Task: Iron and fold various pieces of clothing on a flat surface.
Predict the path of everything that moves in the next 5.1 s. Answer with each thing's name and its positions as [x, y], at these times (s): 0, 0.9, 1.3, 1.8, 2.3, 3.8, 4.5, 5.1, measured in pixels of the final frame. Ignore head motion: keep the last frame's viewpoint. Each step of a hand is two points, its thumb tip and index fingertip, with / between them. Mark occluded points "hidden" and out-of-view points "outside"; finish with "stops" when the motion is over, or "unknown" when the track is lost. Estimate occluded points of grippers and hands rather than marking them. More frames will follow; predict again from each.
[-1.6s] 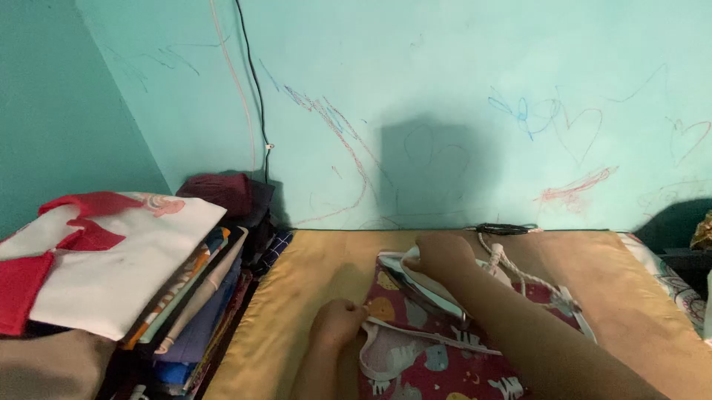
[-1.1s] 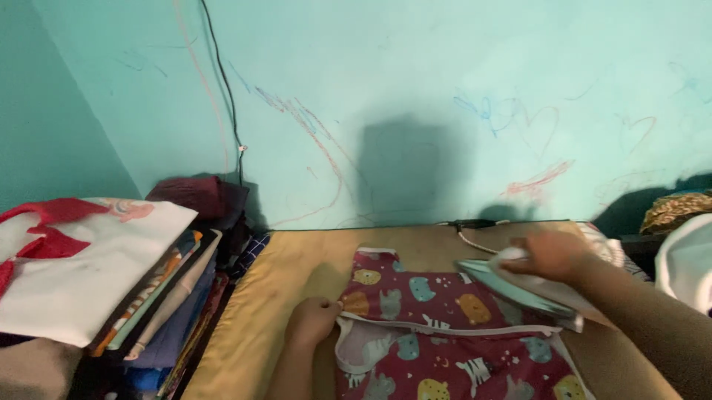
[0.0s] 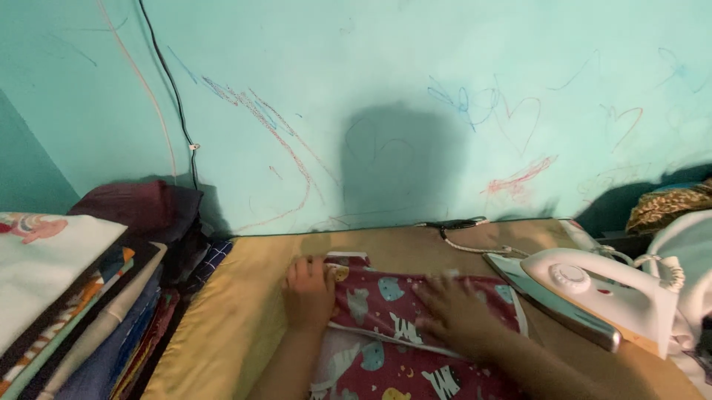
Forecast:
white clothes iron: [590, 298] outside outside outside outside outside outside outside
maroon animal-print baby shirt: [414, 350] [427, 378] [410, 366] [407, 369] [407, 372] [403, 378] [430, 388] outside
left hand: [332, 270]/[320, 257] [309, 382]/[302, 371] [303, 372]/[293, 366] [295, 364]/[287, 358] [295, 368]/[286, 364] [294, 369]/[287, 364] [292, 378]/[283, 370] outside/[320, 399]
right hand: [426, 310]/[426, 285] [519, 364]/[508, 326] outside/[410, 354] outside/[373, 383] outside/[367, 387] outside/[404, 366] outside/[641, 361] outside

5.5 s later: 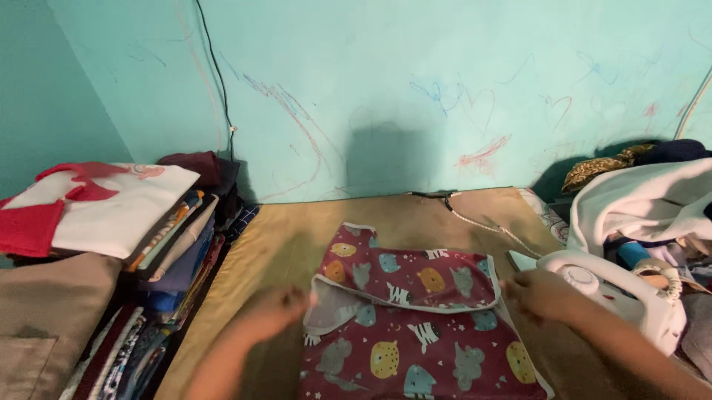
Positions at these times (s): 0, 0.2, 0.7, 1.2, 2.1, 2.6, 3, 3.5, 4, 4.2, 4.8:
white clothes iron: [610, 294] [610, 294] [610, 294] [610, 294] [610, 294] [606, 289] [540, 272] [399, 267] [372, 247] [396, 251] [522, 266]
maroon animal-print baby shirt: [409, 328] [409, 324] [408, 296] [374, 172] [410, 290] [420, 291] [412, 291] [388, 284] stops
left hand: [316, 304]/[306, 304] [329, 267]/[310, 270] [310, 254]/[314, 262] [274, 164]/[272, 156] [373, 286]/[366, 264] [370, 287]/[355, 261] [352, 280]/[333, 261] [346, 275]/[322, 259] [345, 277]/[320, 262] [342, 274]/[319, 259] [347, 274]/[322, 256]
right hand: [500, 286]/[512, 300] [492, 275]/[504, 271] [495, 250]/[501, 231] [503, 187]/[501, 171] [438, 317]/[429, 270] [516, 273]/[519, 247] [520, 249]/[520, 238] [379, 267]/[377, 250] [362, 231]/[373, 224] [381, 250]/[389, 239] [500, 253]/[502, 242]

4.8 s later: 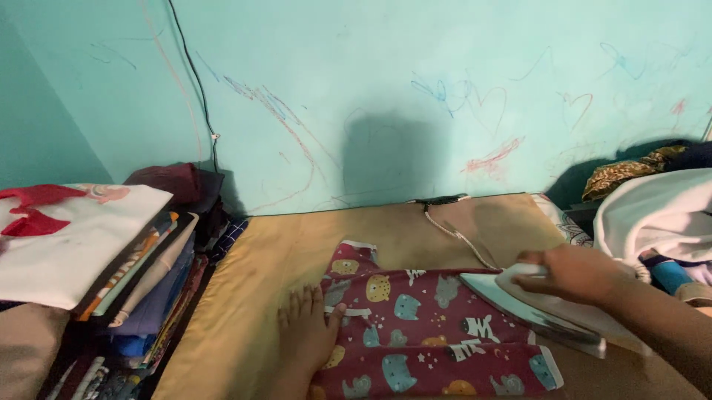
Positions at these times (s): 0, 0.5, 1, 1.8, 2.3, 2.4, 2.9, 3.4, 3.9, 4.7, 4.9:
white clothes iron: [547, 308] [595, 294] [598, 300] stops
maroon animal-print baby shirt: [417, 331] [413, 320] [414, 319] [406, 353] [415, 351] [424, 349] [429, 373] [447, 349] [441, 354] [435, 357] [430, 352]
left hand: [342, 306]/[314, 285] [347, 269]/[324, 266] [328, 269]/[333, 252] [340, 315]/[318, 292] [325, 328]/[313, 319] [326, 324]/[326, 311] [405, 266]/[398, 251] [443, 341]/[411, 303] [420, 330]/[411, 310] [415, 323]/[395, 296] [437, 349]/[401, 306]
right hand: [515, 283]/[516, 267] [535, 264]/[524, 251] [486, 289]/[482, 270] [435, 321]/[442, 279] [376, 326]/[387, 290] [353, 338]/[360, 298] [438, 293]/[394, 288] [505, 293]/[446, 300] [466, 367]/[455, 342] [455, 315]/[450, 293] [427, 322]/[435, 290]

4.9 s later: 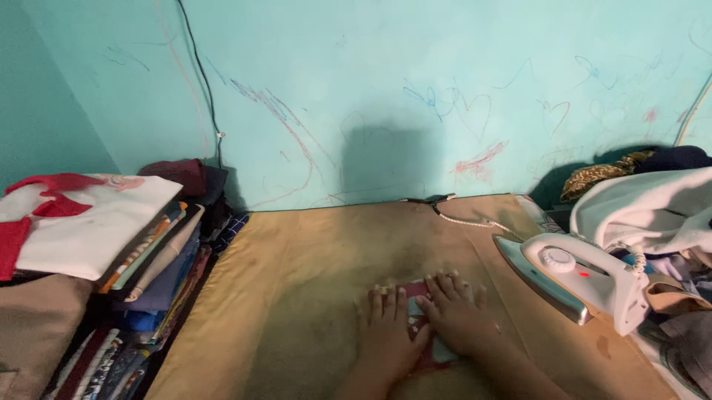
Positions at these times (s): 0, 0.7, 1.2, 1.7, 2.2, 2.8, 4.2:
white clothes iron: [575, 278] [568, 288] [462, 333] [481, 325] [544, 279] [576, 272] hidden
maroon animal-print baby shirt: [423, 322] [427, 330] [427, 330] [427, 330] [438, 328] [439, 322] [294, 322]
left hand: [430, 327]/[397, 289] [419, 310]/[387, 287] [416, 312]/[384, 292] [413, 308]/[377, 288] [401, 306]/[368, 285] [394, 302]/[387, 297] [228, 314]/[299, 272]
right hand: [422, 304]/[430, 276] [534, 256]/[532, 237] [439, 291]/[435, 274] [457, 281]/[463, 273] [527, 248]/[535, 243] [597, 285]/[604, 273] [355, 335]/[321, 323]

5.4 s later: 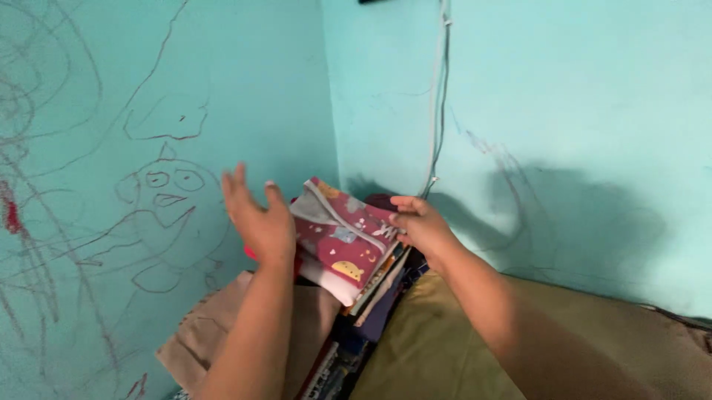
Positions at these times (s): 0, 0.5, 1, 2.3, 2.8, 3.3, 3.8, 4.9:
maroon animal-print baby shirt: [343, 233] [341, 244] [530, 287] stops
left hand: [269, 184]/[237, 165] [318, 209]/[289, 197] [330, 166]/[288, 141] [513, 364]/[480, 335] [501, 357]/[474, 336] [556, 360]/[537, 345] [574, 370]/[551, 362] outside
right hand: [393, 216]/[393, 202] [505, 302]/[495, 285] outside outside outside outside outside outside

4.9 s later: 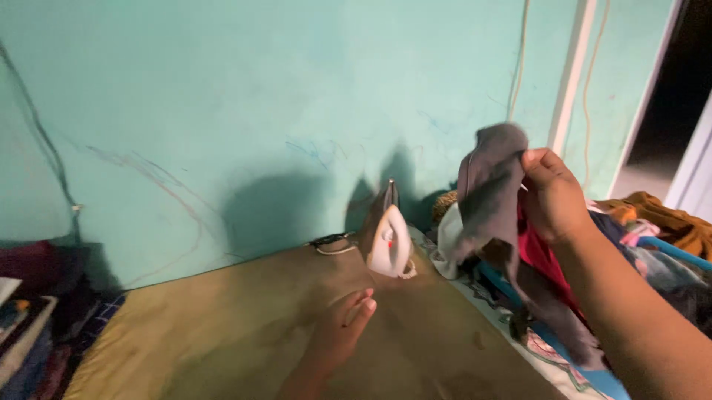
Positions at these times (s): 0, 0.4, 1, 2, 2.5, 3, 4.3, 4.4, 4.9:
beige garment: hidden hidden [455, 274] [455, 274] [458, 259] [524, 244] [503, 254] stops
gray garment: [495, 206] [386, 237] [266, 331] [238, 311] [217, 313] [290, 337] [294, 344] [295, 343] [308, 343]
red garment: [542, 261] [441, 321] [408, 333] [550, 268] stops
left hand: [372, 304]/[370, 293] [329, 296]/[346, 292] [172, 331]/[208, 297] [135, 324]/[182, 273] [149, 313]/[200, 280] [323, 314]/[319, 302] [316, 308]/[334, 315] [314, 311]/[329, 320] [319, 342]/[302, 309]
right hand: [528, 155]/[522, 157] [422, 175]/[413, 176] [376, 334]/[362, 292] [462, 239]/[468, 222] [467, 252]/[472, 257] [528, 220]/[576, 213] [322, 318]/[322, 307] [320, 315]/[322, 313] [338, 331]/[330, 291]

